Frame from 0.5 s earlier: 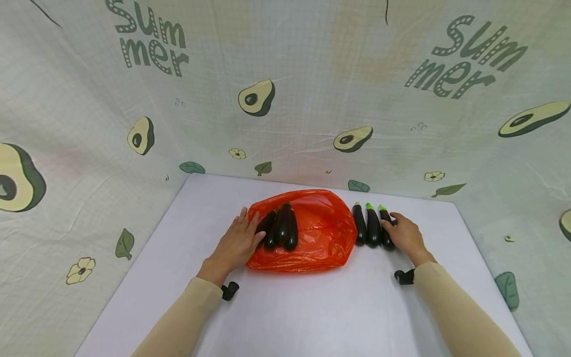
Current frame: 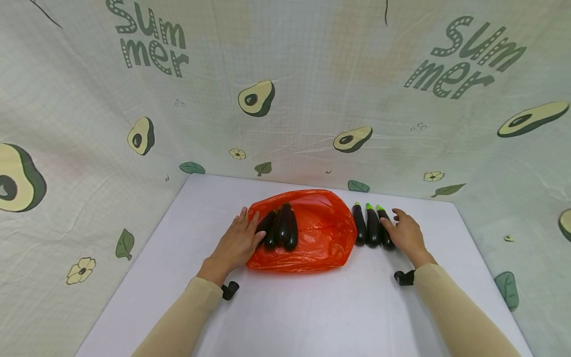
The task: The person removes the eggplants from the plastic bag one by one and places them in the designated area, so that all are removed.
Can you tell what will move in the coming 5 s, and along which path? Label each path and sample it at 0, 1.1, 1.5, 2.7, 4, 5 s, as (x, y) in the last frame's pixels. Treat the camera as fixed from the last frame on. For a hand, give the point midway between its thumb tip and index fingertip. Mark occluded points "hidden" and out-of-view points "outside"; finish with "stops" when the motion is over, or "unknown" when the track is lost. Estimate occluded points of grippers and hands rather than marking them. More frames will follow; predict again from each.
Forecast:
dark purple eggplant with green stem: (290, 229) (290, 229) (290, 229) (288, 229) (325, 233) (321, 233)
right hand: (394, 216) (357, 200) (323, 202) (287, 212) (335, 219) (320, 223)

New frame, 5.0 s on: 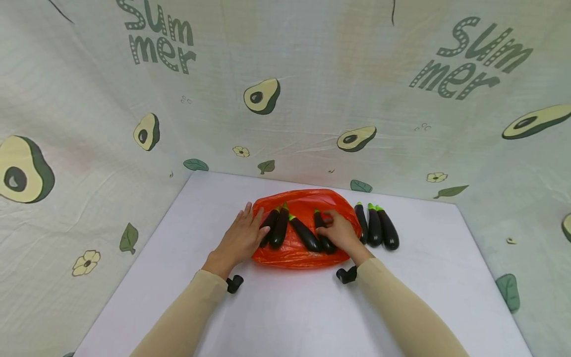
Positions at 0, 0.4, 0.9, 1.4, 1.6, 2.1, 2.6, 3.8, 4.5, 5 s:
dark purple eggplant with green stem: (323, 232) (322, 233) (323, 225) (328, 222) (331, 221) (345, 219) (358, 217) (395, 219) (409, 224) (407, 228)
right hand: (323, 222) (322, 225) (325, 217) (332, 213) (336, 212) (353, 210) (368, 208) (404, 206) (415, 212) (413, 217)

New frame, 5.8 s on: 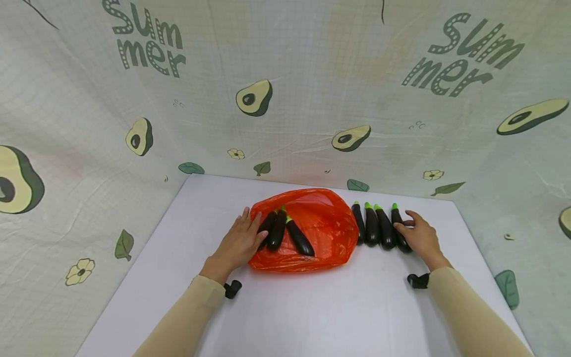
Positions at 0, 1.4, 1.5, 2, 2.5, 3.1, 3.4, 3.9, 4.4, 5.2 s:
right hand: (407, 218) (410, 221) (410, 221) (409, 221) (411, 222) (411, 219) (410, 214) (387, 206) (344, 209) (298, 222)

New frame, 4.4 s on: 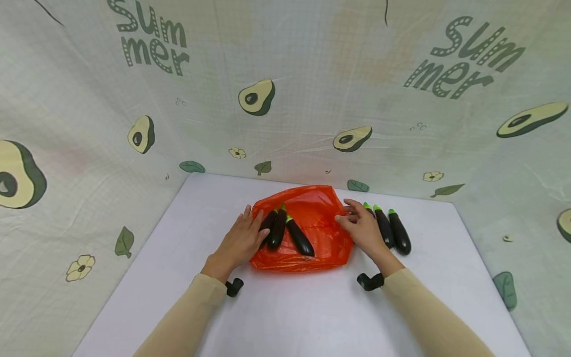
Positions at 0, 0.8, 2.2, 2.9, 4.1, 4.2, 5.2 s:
dark purple eggplant with green stem: (300, 237) (299, 238) (310, 224) (316, 223) (328, 220) (330, 220) (349, 217)
right hand: (344, 209) (299, 222) (313, 216) (322, 213) (335, 209) (337, 209) (356, 207)

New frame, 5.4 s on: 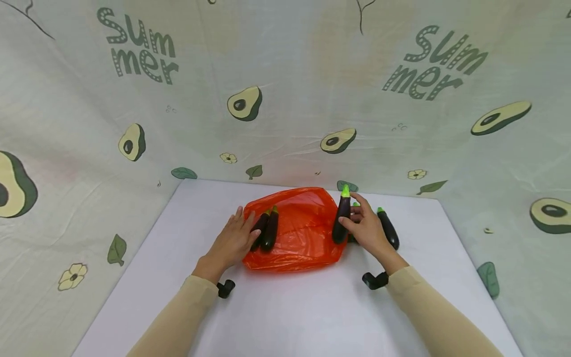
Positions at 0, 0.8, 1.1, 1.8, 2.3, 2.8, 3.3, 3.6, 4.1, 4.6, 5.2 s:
dark purple eggplant with green stem: (342, 216) (359, 214) (361, 216) (393, 215) (407, 216) (408, 220) (406, 227) (405, 228) stops
right hand: (349, 206) (365, 206) (369, 206) (398, 204) (413, 204) (414, 211) (412, 217) (410, 218) (408, 220) (408, 219) (413, 216)

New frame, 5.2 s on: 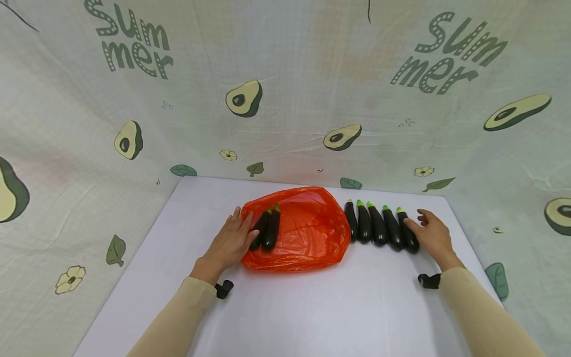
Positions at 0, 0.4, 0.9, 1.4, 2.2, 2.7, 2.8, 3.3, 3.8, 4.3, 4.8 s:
right hand: (419, 215) (414, 212) (396, 206) (366, 203) (299, 208) (284, 209) (282, 209) (276, 213) (273, 214) (279, 215) (286, 213)

